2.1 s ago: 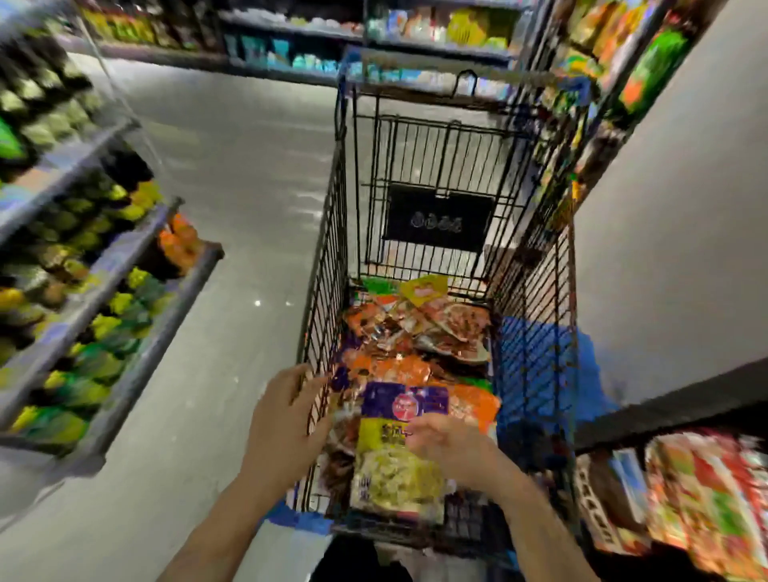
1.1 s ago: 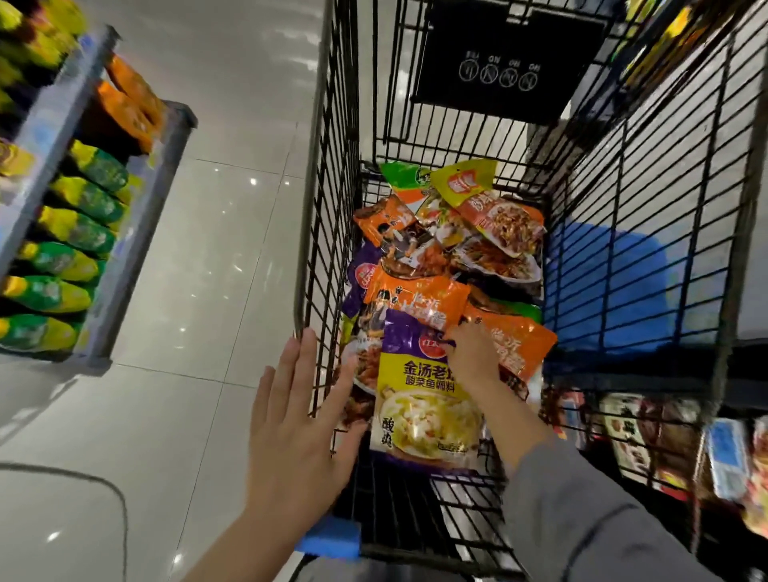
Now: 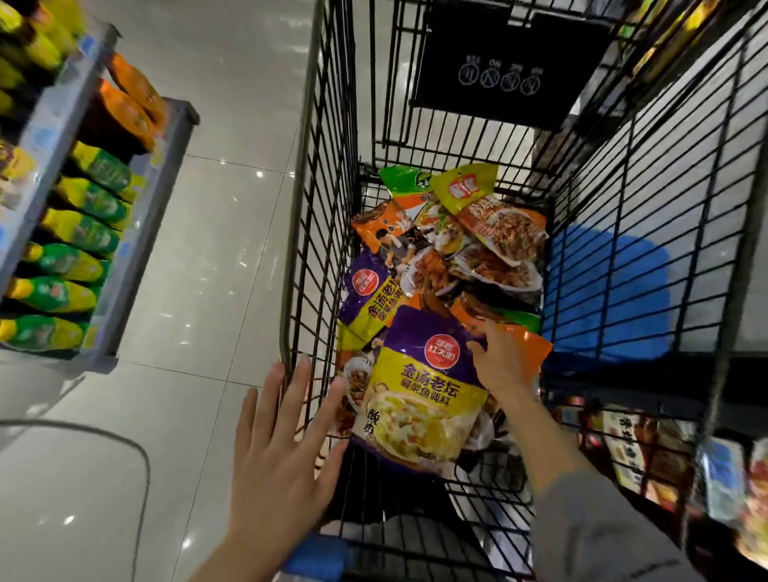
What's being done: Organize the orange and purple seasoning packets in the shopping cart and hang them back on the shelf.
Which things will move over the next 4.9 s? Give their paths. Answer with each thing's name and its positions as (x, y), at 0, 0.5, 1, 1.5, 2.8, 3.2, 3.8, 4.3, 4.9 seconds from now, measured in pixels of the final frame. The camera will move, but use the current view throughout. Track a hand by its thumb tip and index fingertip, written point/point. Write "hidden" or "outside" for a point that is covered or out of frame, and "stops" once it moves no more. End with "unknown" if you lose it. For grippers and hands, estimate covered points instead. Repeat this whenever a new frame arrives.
purple and yellow seasoning packet: (422, 390) (458, 453) (479, 417) (472, 413) (570, 466) (573, 455) (569, 436) (544, 348) (548, 343)
orange sauce packet: (422, 306) (442, 393) (508, 350) (504, 348) (593, 388) (598, 380) (557, 349) hidden hidden
bunch of orange sauce packets: (518, 348) (518, 348) (518, 348) (518, 348) (518, 348) (458, 417) (444, 391) (405, 344) (404, 344)
left hand: (339, 430)/(335, 376) (418, 393)/(417, 339) (451, 300)/(445, 270) (422, 316)/(430, 285) (465, 334)/(456, 308) (471, 357)/(476, 329) (397, 314)/(393, 312) (385, 281)/(366, 267) (398, 287)/(384, 275)
right hand: (470, 342)/(473, 336) (520, 463)/(509, 442) (554, 419)/(548, 397) (546, 418)/(537, 414) (640, 498)/(633, 508) (633, 478)/(625, 469) (637, 448)/(636, 418) (608, 357)/(599, 343) (610, 332)/(601, 334)

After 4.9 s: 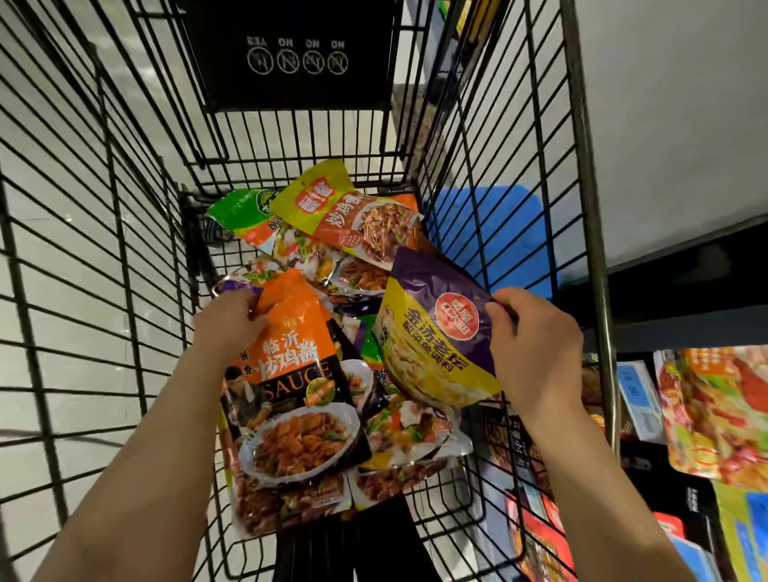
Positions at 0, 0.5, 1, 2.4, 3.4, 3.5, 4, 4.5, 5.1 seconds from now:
purple and yellow seasoning packet: (438, 330) (442, 340) (447, 394) (532, 578) hidden hidden hidden hidden hidden
bunch of orange sauce packets: (292, 382) (342, 507) outside outside hidden hidden hidden hidden hidden
left hand: (273, 313)/(253, 304) (328, 392)/(334, 374) outside/(365, 546) (326, 507)/(371, 490) unknown
right hand: (493, 297)/(488, 301) (488, 311)/(488, 302) (465, 380)/(485, 395) (562, 522)/(567, 536) unknown

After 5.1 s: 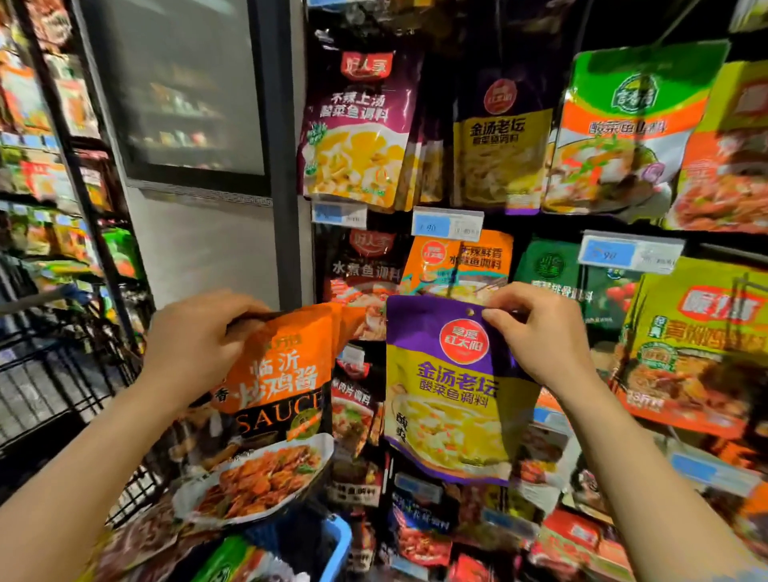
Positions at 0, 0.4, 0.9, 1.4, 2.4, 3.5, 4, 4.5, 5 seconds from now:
purple and yellow seasoning packet: (456, 390) (588, 414) (652, 311) (477, 162) (459, 151) (470, 125) stops
orange sauce packet: (350, 324) (500, 314) (512, 249) (385, 134) (412, 128) (542, 205) outside outside outside
bunch of orange sauce packets: (258, 418) (406, 400) (418, 344) (294, 224) (325, 203) (403, 268) (641, 349) outside outside
left hand: (254, 321)/(266, 310) (400, 296)/(408, 283) (406, 235)/(416, 218) (278, 117)/(291, 109) (311, 99)/(313, 95) (394, 118)/(403, 91) (656, 192)/(684, 84) outside outside
right hand: (484, 310)/(485, 306) (640, 311)/(640, 308) (735, 130)/(727, 127) outside (526, 18)/outside (512, 125)/(525, 121) outside outside outside

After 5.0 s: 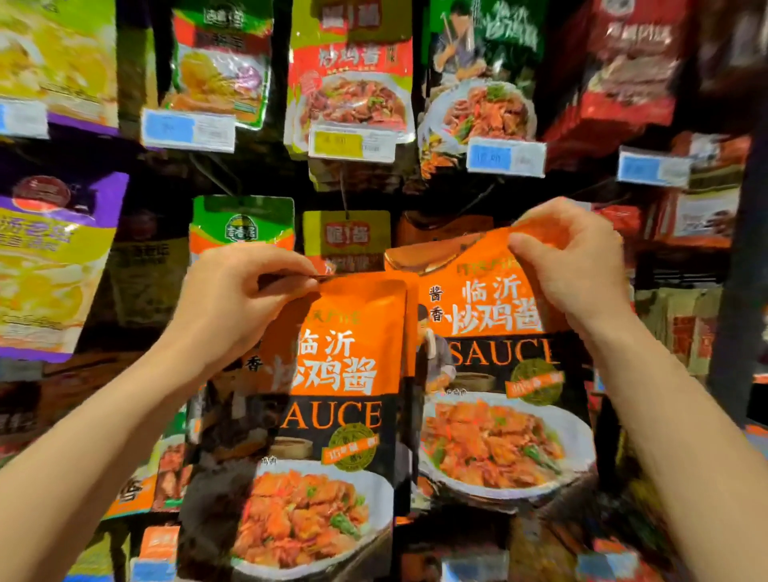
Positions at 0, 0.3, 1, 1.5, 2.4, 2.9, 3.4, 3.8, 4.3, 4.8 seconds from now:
orange sauce packet: (494, 366) (485, 293) (481, 298) (482, 283) (475, 282) (464, 276) (464, 276) hidden hidden hidden
bunch of orange sauce packets: (300, 426) (303, 360) (391, 334) (423, 353) (405, 361) (385, 359) (441, 342) (485, 336) (523, 326) (506, 306)
left hand: (317, 281)/(318, 268) (314, 223)/(314, 216) (400, 234)/(386, 231) (424, 228)/(417, 223) (391, 241)/(389, 236) (384, 241)/(373, 242) (424, 218)/(439, 209) (482, 212)/(486, 212) (449, 241)/(443, 210) (454, 193)/(445, 180)
right hand: (505, 234)/(510, 227) (547, 189)/(553, 177) (514, 205)/(526, 198) (513, 196)/(525, 185) (449, 286)/(445, 248) (437, 288)/(435, 254) (491, 246)/(486, 244) (532, 227)/(532, 236) (566, 211)/(564, 214) (565, 198)/(558, 202)

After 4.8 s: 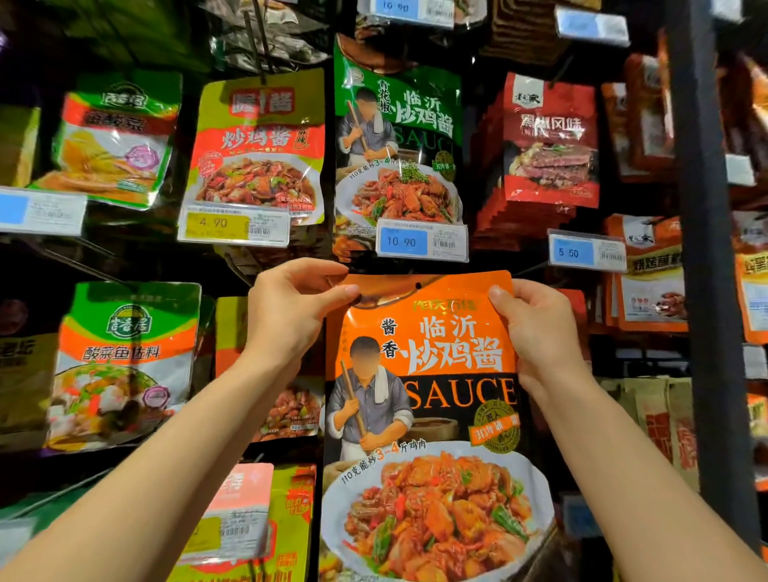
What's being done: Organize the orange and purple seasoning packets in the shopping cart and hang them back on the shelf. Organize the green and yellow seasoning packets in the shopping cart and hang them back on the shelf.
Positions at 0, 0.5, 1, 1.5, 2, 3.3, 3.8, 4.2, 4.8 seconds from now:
bunch of orange sauce packets: (432, 426) (419, 396) (414, 417) (391, 382) (394, 375) hidden hidden hidden hidden
left hand: (359, 281)/(348, 266) (358, 254)/(346, 240) (355, 287)/(352, 277) (379, 411)/(357, 334) (379, 429)/(372, 367) unknown
right hand: (493, 284)/(484, 290) (470, 275)/(461, 276) (458, 295)/(461, 286) (373, 424)/(378, 359) (400, 438)/(391, 382) unknown

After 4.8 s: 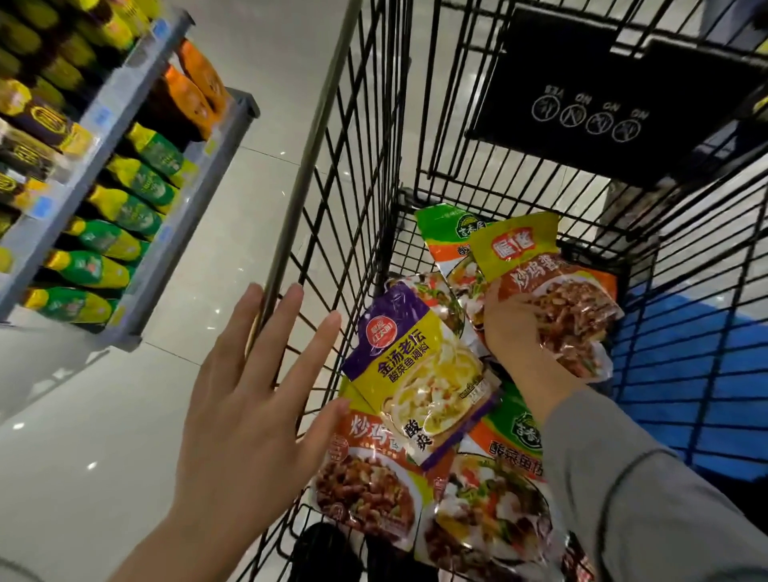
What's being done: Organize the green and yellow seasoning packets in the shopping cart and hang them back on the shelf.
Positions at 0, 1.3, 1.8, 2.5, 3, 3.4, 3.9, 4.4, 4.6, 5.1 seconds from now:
yellow and red sauce packet: (546, 286) (403, 415) (348, 459) stops
green and white seasoning packet: (454, 250) (454, 250) (455, 274) (438, 416) (405, 427) (399, 462) (443, 383) (438, 432) (425, 461) (455, 515)
orange sauce packet: (582, 358) (500, 440) (503, 436) (503, 436) (503, 436) (507, 424) (516, 485) outside hidden hidden
left hand: (342, 389)/(327, 313) (339, 390)/(328, 326) (341, 389)/(328, 322) (339, 392)/(342, 328) (339, 387)/(337, 328) (339, 385)/(333, 336) (343, 385)/(337, 339) (337, 385)/(332, 336) (346, 396)/(347, 335) (348, 456)/(395, 404)
right hand: (495, 306)/(519, 277) (389, 409)/(392, 393) (499, 300)/(519, 275) (501, 415)/(523, 389) (423, 360)/(435, 317) (438, 411)/(442, 394) (504, 347)/(507, 327) (502, 436)/(515, 445) (486, 466)/(506, 489) (525, 542)/(530, 540)

